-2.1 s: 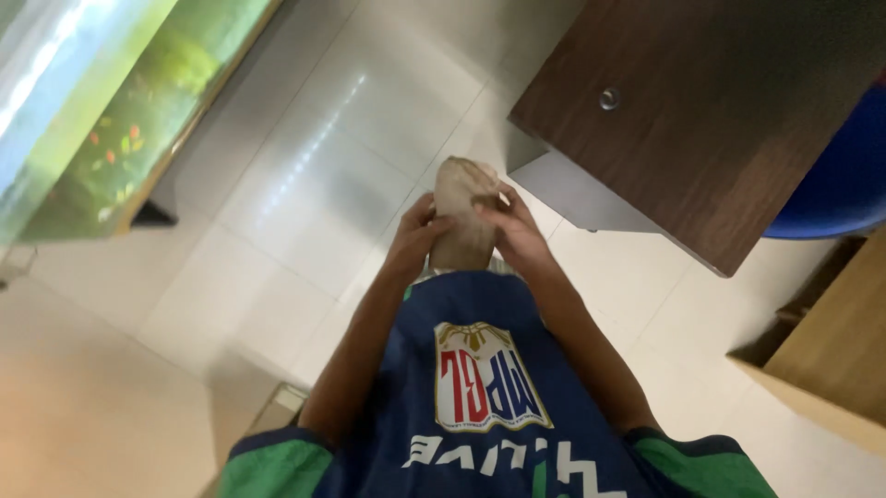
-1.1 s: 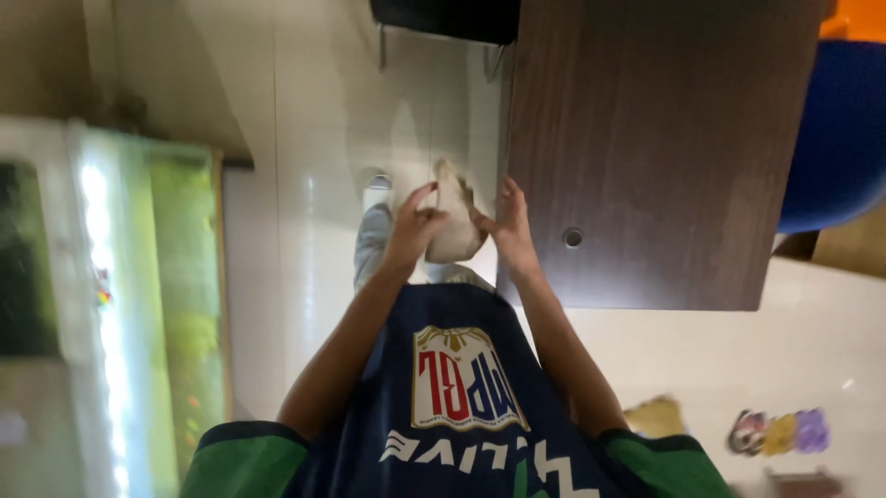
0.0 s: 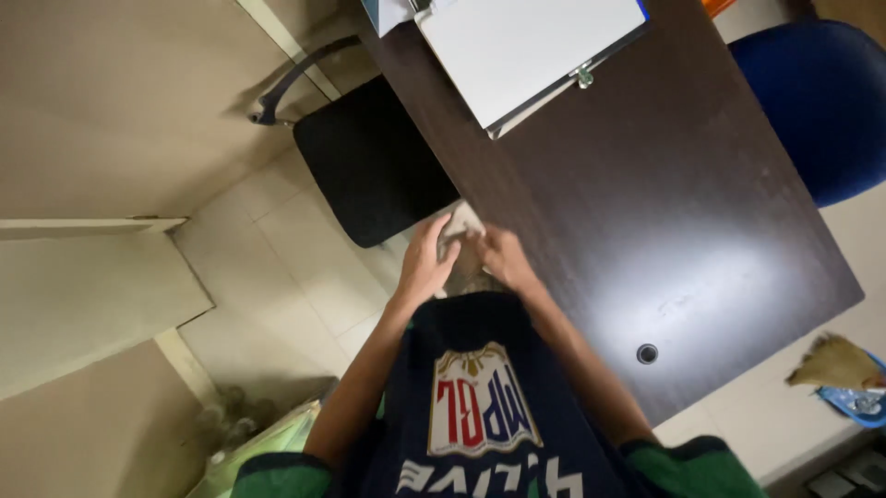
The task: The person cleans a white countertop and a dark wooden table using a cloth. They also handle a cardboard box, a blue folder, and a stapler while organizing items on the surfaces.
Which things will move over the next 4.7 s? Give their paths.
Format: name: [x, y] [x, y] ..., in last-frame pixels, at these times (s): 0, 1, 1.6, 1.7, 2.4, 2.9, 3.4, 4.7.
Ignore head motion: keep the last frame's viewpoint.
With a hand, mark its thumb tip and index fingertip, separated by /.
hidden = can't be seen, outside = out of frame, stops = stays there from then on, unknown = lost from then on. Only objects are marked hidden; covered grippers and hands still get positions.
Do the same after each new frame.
beige cloth: [464, 238] [524, 81] [570, 106] [583, 125] [595, 225] [669, 298] [615, 202] [646, 183]
white paper folder: [529, 48] outside outside [573, 16] [655, 229] [666, 238] stops
left hand: [457, 240]/[446, 210] [472, 84]/[461, 84] [494, 80]/[498, 86] [501, 95]/[503, 100] [560, 215]/[567, 172] [587, 210]/[606, 184] [582, 207]/[596, 186] [586, 204]/[601, 178]
right hand: [474, 234]/[473, 235] [533, 86]/[543, 82] [585, 110]/[578, 110] [599, 129]/[589, 130] [564, 240]/[592, 223] [647, 292]/[686, 300] [594, 205]/[621, 192] [624, 179]/[656, 170]

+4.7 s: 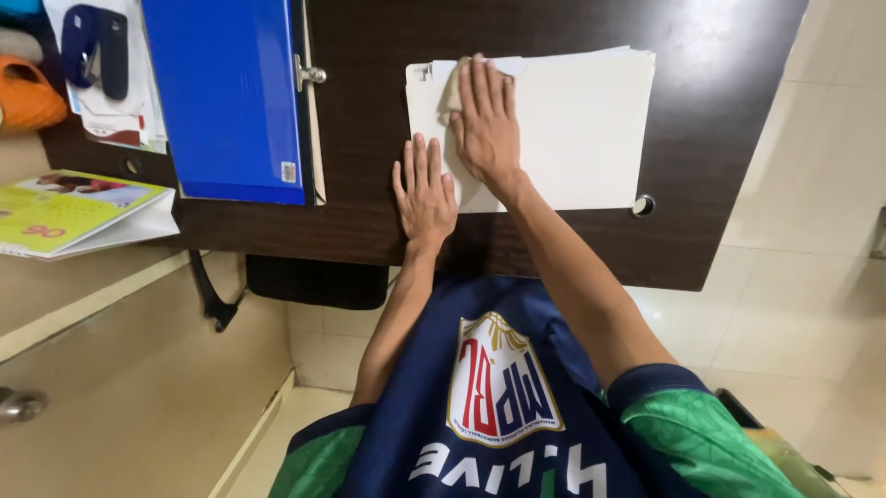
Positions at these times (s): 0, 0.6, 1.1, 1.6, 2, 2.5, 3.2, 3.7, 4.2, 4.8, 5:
beige cloth: [473, 89] [597, 150] [526, 164] [621, 169] [635, 195] [583, 187] [433, 185] [496, 187] [460, 150] [407, 149] [484, 141]
white paper folder: [532, 131] [532, 131] [532, 131] [521, 145] [516, 166] [525, 151] [446, 131] [451, 125] stops
left hand: [445, 174]/[431, 139] [448, 171]/[434, 136] [451, 181]/[429, 144] [472, 224]/[443, 154] [459, 226]/[438, 176] [463, 215]/[448, 212] [384, 173]/[379, 187] [411, 202]/[400, 210] [409, 200]/[401, 211] stops
right hand: [452, 111]/[468, 66] [578, 157]/[613, 128] [506, 182]/[509, 165] [613, 172]/[637, 151] [652, 183]/[643, 184] [618, 174]/[602, 152] [428, 194]/[440, 170] [475, 202]/[498, 169] [444, 171]/[454, 128] [399, 177]/[391, 132] [470, 167]/[477, 120]

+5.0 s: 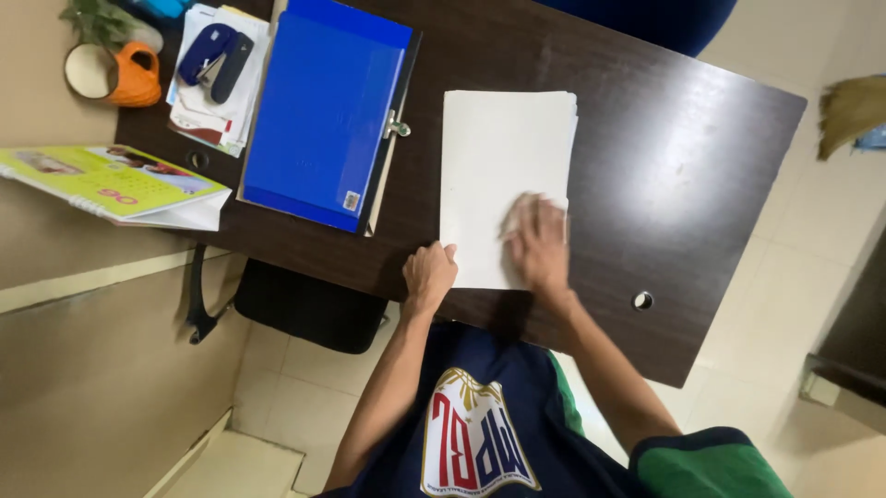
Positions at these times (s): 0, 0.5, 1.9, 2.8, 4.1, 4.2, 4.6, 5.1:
beige cloth: [526, 217] [500, 119] [530, 234] [550, 260] [386, 214] [390, 219] [402, 228] [536, 265]
white paper folder: [507, 188] [507, 188] [507, 188] [506, 173] [522, 150] stops
blue-backed certificate holder: [325, 119] [325, 119] [325, 119] [325, 119] [328, 135] [337, 145] [359, 157] [511, 178]
left hand: [453, 245]/[443, 259] [453, 247]/[443, 257] [455, 247]/[442, 259] [424, 232]/[429, 229] [345, 235]/[338, 197] [352, 242]/[345, 207] [385, 256]/[363, 221] [455, 264]/[448, 224]
right hand: [510, 235]/[524, 200] [484, 133]/[497, 98] [516, 244]/[533, 213] [560, 242]/[553, 242] [381, 197]/[383, 197] [383, 202]/[388, 199] [393, 213]/[395, 208] [528, 249]/[530, 240]

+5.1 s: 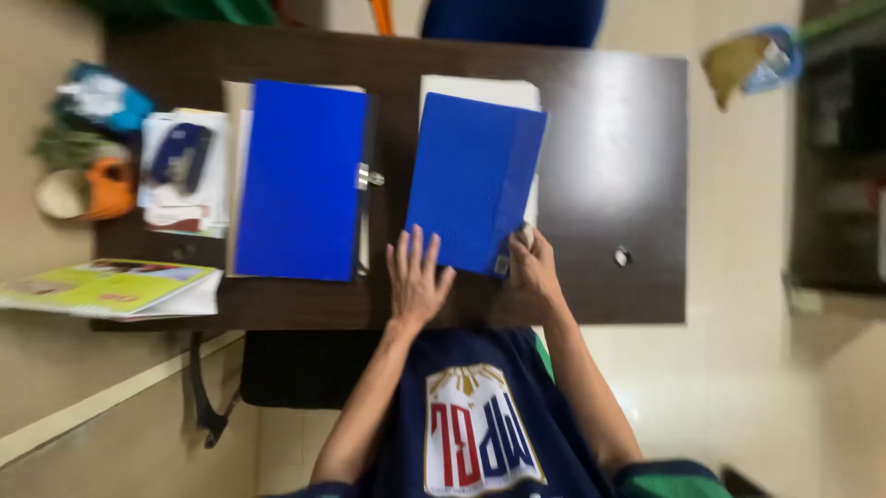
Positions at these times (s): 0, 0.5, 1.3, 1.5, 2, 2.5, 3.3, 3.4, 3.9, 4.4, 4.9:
beige cloth: [522, 249] [486, 230] [441, 153] [528, 129] [470, 242] [567, 216] [575, 211] [569, 210] [479, 256] [489, 172] [572, 197]
blue-backed certificate holder: [475, 184] [487, 192] [487, 192] [487, 192] [487, 192] [485, 196] [478, 163] [488, 174] [501, 215] [506, 201] [540, 166]
left hand: [452, 269]/[434, 234] [451, 260]/[440, 229] [445, 254]/[433, 225] [446, 254]/[434, 225] [443, 255]/[436, 228] [502, 277]/[480, 232] [459, 236]/[468, 237] [426, 228]/[439, 210] [430, 245]/[442, 237] [458, 244]/[445, 233] [492, 213]/[491, 208]
right hand: [511, 237]/[510, 230] [483, 249]/[483, 238] [432, 179]/[426, 148] [507, 153]/[518, 123] [485, 272]/[467, 239] [568, 223]/[565, 206] [573, 232]/[573, 211] [566, 235]/[572, 209] [480, 283]/[470, 253] [495, 202]/[486, 175] [573, 210]/[574, 192]

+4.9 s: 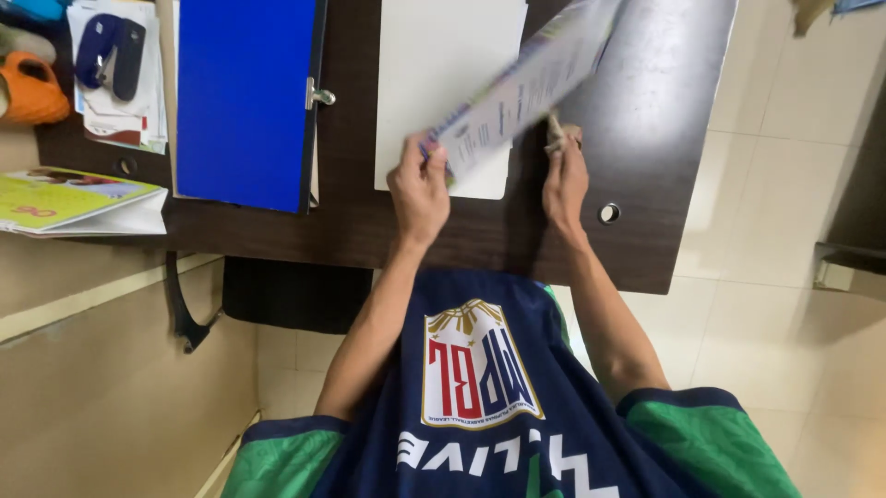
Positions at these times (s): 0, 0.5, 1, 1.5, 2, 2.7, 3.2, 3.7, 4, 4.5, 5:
beige cloth: [556, 136] [546, 135] [417, 150] [320, 182] [312, 182] [320, 194] [433, 192] [510, 167] [435, 183] [429, 180] [402, 111]
blue-backed certificate holder: [519, 94] [472, 100] [456, 92] stops
blue folder with metal clip: [249, 94] [249, 94] [249, 94] [249, 94] [252, 92] [267, 101] [397, 74] [469, 99] stops
left hand: [440, 148]/[441, 142] [462, 192]/[474, 177] [393, 207]/[391, 191] [293, 210]/[264, 199] [255, 204]/[257, 199] [262, 204]/[286, 211] [351, 170]/[363, 163] [409, 170]/[412, 161] stops
right hand: [555, 152]/[560, 129] [546, 159]/[536, 151] [432, 169]/[426, 148] [322, 164]/[319, 169] [298, 157]/[314, 154] [304, 178]/[315, 168] [429, 179]/[435, 168] [505, 178]/[512, 150] [415, 210]/[411, 170] [423, 205]/[410, 168] [391, 133]/[377, 96]

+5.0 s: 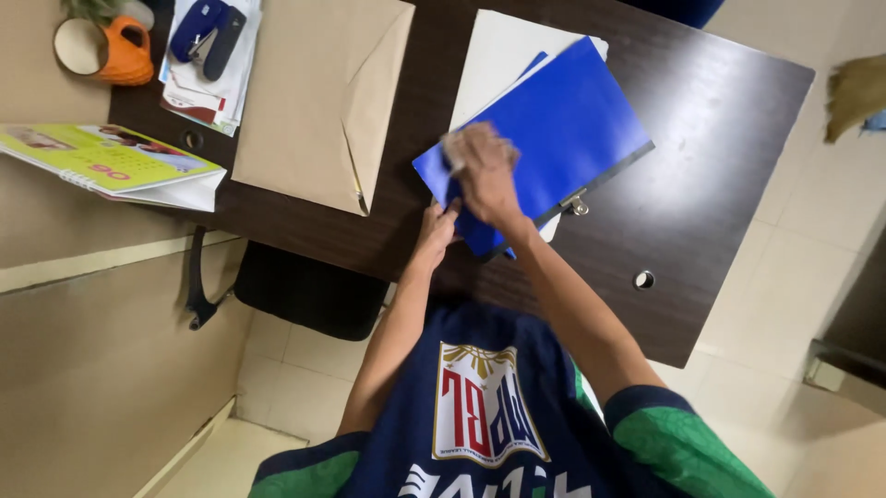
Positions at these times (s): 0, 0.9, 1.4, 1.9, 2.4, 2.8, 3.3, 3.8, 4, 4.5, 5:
beige cloth: [473, 149] [568, 101] [550, 105] [557, 153] [582, 178] [674, 206] [593, 215] [602, 177] [522, 189] [539, 200] [637, 159]
blue folder with metal clip: [533, 147] [531, 153] [529, 159] [525, 159] [528, 160] [626, 178] [575, 183] [568, 178] stops
left hand: [459, 200]/[459, 193] [459, 197]/[461, 193] [460, 197]/[462, 192] [459, 199]/[456, 192] [464, 202]/[460, 189] [519, 209]/[531, 192] [484, 239]/[517, 216] [485, 246]/[502, 206] [483, 245]/[492, 209] [483, 244]/[497, 204] [487, 241]/[499, 204]
right hand: [458, 167]/[454, 130] [545, 125]/[549, 90] [536, 125]/[537, 101] [545, 181]/[541, 146] [572, 191]/[571, 168] [689, 198]/[682, 172] [590, 221]/[585, 198] [570, 192]/[594, 160] [503, 213]/[501, 183] [526, 225]/[524, 188] [609, 164]/[633, 134]

